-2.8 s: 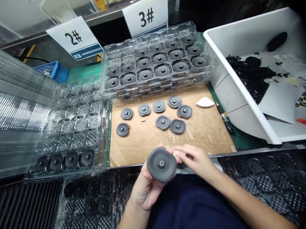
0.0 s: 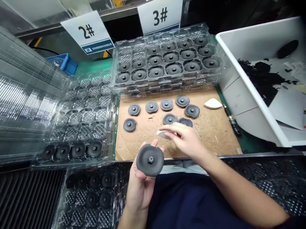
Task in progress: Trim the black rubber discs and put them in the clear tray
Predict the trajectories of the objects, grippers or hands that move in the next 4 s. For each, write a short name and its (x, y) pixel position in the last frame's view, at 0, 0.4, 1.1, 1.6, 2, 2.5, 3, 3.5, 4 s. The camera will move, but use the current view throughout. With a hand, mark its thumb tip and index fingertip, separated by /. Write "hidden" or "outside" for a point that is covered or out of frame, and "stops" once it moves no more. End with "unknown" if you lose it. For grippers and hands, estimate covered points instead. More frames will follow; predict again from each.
black rubber disc: (150, 160) (157, 156) (160, 161) (147, 166) (149, 168) (148, 156) (152, 158) (150, 158) (168, 163)
cream wedge-shaped sponge: (164, 134) (174, 145) (176, 163) (169, 152) (157, 147) (166, 145) (174, 143) (151, 142) (151, 142)
left hand: (139, 171)/(146, 146) (147, 166)/(153, 142) (151, 169)/(157, 144) (130, 176)/(143, 150) (133, 178)/(147, 150) (137, 163)/(144, 145) (141, 168)/(146, 144) (137, 162)/(142, 140) (172, 173)/(167, 153)
right hand: (165, 139)/(156, 138) (176, 147)/(169, 142) (180, 164)/(168, 162) (168, 150)/(162, 148) (161, 157)/(147, 151) (165, 144)/(160, 142) (175, 141)/(167, 138) (168, 148)/(160, 146) (179, 171)/(173, 164)

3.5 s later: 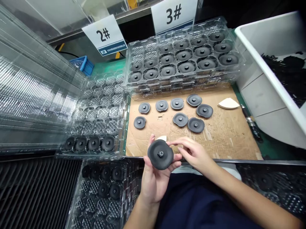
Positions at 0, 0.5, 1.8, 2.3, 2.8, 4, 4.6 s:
black rubber disc: (161, 154) (178, 161) (147, 49) (150, 52) stops
black rubber disc: hidden hidden hidden hidden hidden (177, 179) (112, 159)
left hand: (148, 156)/(153, 137) (182, 171)/(177, 151) (145, 41)/(143, 39) (120, 110)/(123, 95) (149, 138)/(149, 131) (180, 192)/(170, 151) (122, 164)/(130, 148)
right hand: (178, 147)/(170, 144) (190, 169)/(184, 162) unknown

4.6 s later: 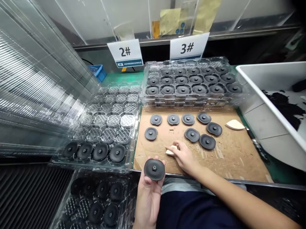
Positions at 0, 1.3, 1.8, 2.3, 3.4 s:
black rubber disc: (154, 169) (230, 172) (230, 170) (223, 196) (197, 184)
cream wedge-shaped sponge: (171, 151) (201, 185) (217, 170) (190, 186) (198, 174)
left hand: (146, 177)/(149, 159) (210, 180)/(194, 155) (218, 179)/(199, 156) (207, 176)/(217, 183) (195, 187)/(194, 166)
right hand: (173, 153)/(166, 149) (220, 184)/(207, 183) (237, 171)/(222, 170) (215, 179)/(203, 185) (212, 175)/(194, 179)

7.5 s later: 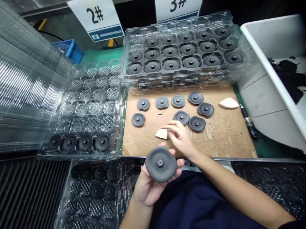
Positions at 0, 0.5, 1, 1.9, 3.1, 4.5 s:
black rubber disc: (161, 163) (164, 160) (169, 167) (80, 196) hidden (83, 191)
cream wedge-shaped sponge: (162, 134) (162, 134) (162, 134) (162, 134) (162, 134) (157, 140)
left hand: (146, 165)/(160, 147) (169, 173)/(142, 150) (176, 184)/(167, 152) (74, 198)/(68, 198) (151, 141)/(151, 142) (130, 164)/(138, 149)
right hand: (169, 132)/(160, 130) (182, 152)/(179, 148) (179, 172)/(177, 165) (173, 155)/(169, 156) unknown

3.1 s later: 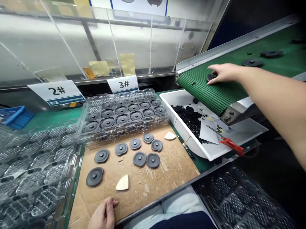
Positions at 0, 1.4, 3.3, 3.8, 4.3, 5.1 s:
black rubber disc: (213, 77) outside (132, 206) (123, 216) (112, 228) hidden
cream wedge-shaped sponge: (123, 183) (120, 196) (150, 179) (108, 212) (104, 222) outside
left hand: (112, 201)/(113, 202) outside/(89, 221) (124, 213)/(131, 187) unknown
right hand: (204, 74)/(206, 67) (119, 198)/(114, 196) (147, 181)/(141, 177) (120, 212)/(107, 209) (109, 212)/(100, 221) (127, 215)/outside

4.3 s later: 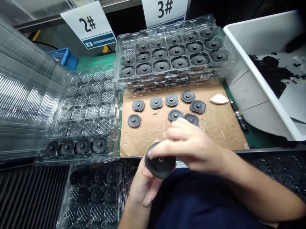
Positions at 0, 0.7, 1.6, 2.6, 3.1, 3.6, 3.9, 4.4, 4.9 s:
black rubber disc: (160, 160) hidden (175, 147) (172, 147) (153, 158) (159, 159) (162, 160) (184, 168) (94, 133)
cream wedge-shaped sponge: (152, 153) (156, 160) (177, 137) (153, 165) (155, 134) stops
right hand: (165, 149)/(151, 152) (183, 157)/(161, 162) (192, 139)/(179, 130) (178, 156)/(163, 159) (159, 132)/(152, 128) (175, 138)/(171, 131) (169, 163)/(162, 154) (196, 177)/(190, 167) (187, 144)/(180, 148)

